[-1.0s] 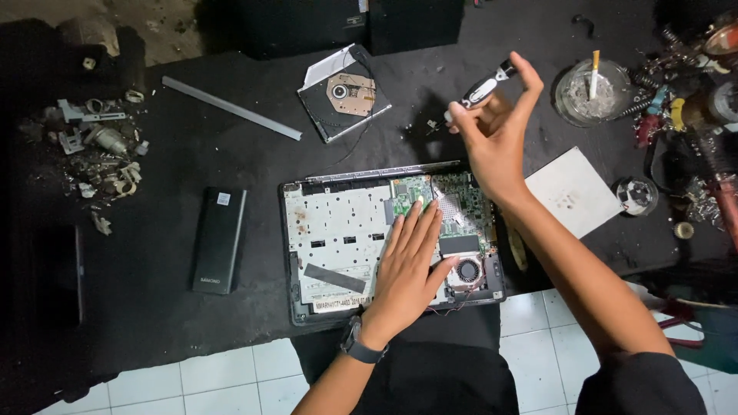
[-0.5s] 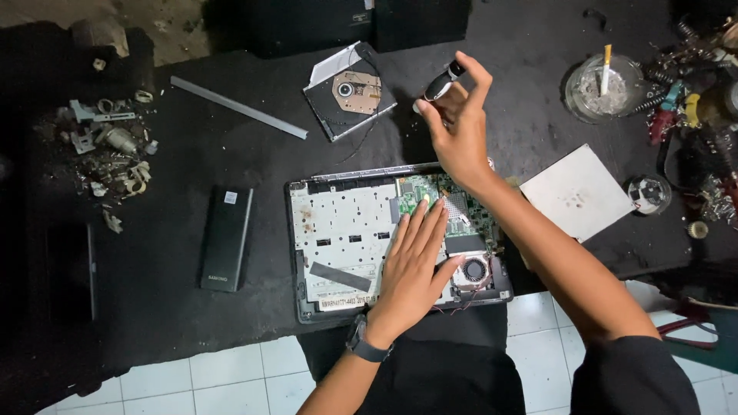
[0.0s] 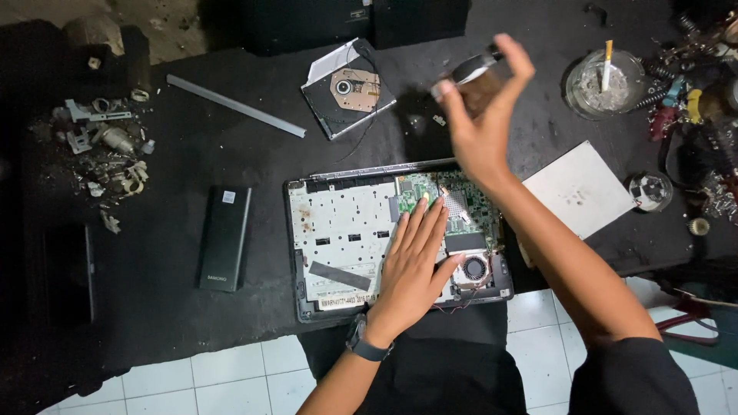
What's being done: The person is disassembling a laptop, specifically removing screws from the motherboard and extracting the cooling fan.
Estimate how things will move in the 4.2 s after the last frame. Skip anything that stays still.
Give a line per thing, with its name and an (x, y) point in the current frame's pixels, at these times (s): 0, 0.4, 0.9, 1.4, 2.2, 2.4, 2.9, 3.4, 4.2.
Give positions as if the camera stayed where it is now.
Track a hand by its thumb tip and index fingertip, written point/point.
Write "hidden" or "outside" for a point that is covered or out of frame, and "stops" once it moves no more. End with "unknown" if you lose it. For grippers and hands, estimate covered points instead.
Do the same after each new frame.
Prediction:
black and white screwdriver: (467, 73) (559, 71) (460, 106) (472, 104) (516, 225) (516, 225) (517, 230) (511, 235) (511, 234)
left hand: (463, 257)/(448, 207) (464, 257)/(450, 207) (463, 258)/(450, 208) (467, 257)/(452, 209) (452, 240)/(451, 233) (450, 238)/(450, 235) (449, 239)/(442, 238) stops
right hand: (444, 83)/(502, 42) (530, 70)/(621, 58) (439, 117)/(478, 80) (451, 118)/(497, 75) (491, 235)/(547, 211) (491, 236)/(547, 211) (490, 238)/(550, 223) (487, 239)/(546, 230) (486, 241)/(545, 224)

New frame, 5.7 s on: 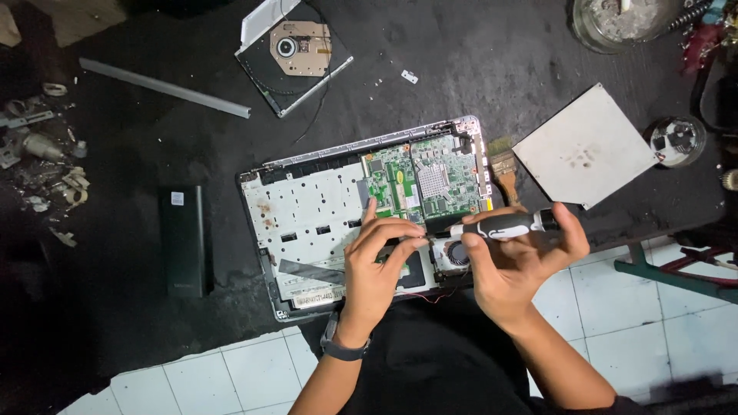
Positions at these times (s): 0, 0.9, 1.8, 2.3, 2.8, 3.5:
black and white screwdriver: (499, 226) (468, 259) (533, 213) (503, 203) (477, 211) (465, 215)
left hand: (424, 238)/(422, 232) (421, 241)/(425, 238) (432, 247)/(436, 235) (436, 246)/(448, 186) (433, 244)/(444, 186) (434, 247)/(441, 189)
right hand: (463, 234)/(551, 209) (449, 268)/(490, 264) (502, 217)/(573, 214) (481, 207)/(538, 196) (461, 215)/(499, 214) (463, 222)/(478, 220)

